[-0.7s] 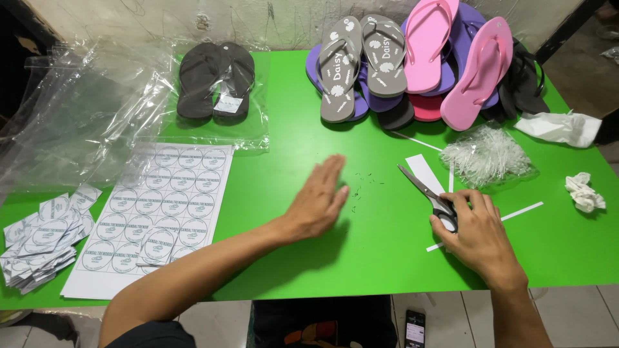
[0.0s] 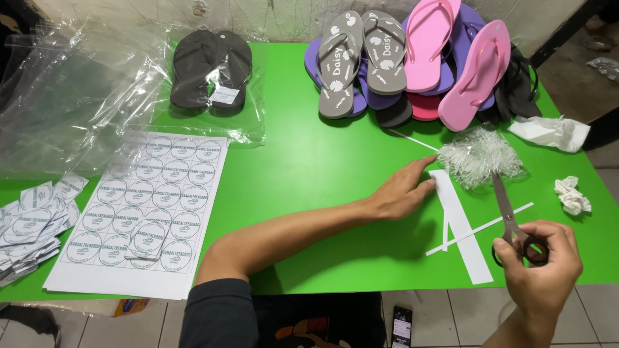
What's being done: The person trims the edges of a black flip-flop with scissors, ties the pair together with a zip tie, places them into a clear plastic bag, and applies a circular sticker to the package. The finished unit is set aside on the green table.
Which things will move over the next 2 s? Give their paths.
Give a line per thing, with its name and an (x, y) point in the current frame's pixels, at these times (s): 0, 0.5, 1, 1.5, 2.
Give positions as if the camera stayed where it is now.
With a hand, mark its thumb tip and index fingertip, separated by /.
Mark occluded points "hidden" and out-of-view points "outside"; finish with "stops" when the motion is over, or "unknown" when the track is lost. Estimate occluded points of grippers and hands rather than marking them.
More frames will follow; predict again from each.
black-handled scissors: (511, 224) (588, 250) (543, 236) (540, 235) (533, 230)
left hand: (435, 182)/(437, 155) (329, 234)/(307, 186) (457, 188)/(442, 154) (290, 200)/(261, 164) (447, 201)/(447, 170)
right hand: (502, 240)/(522, 231) (580, 259)/(590, 262) (534, 242)/(549, 240) (529, 238)/(549, 239) (530, 239)/(546, 237)

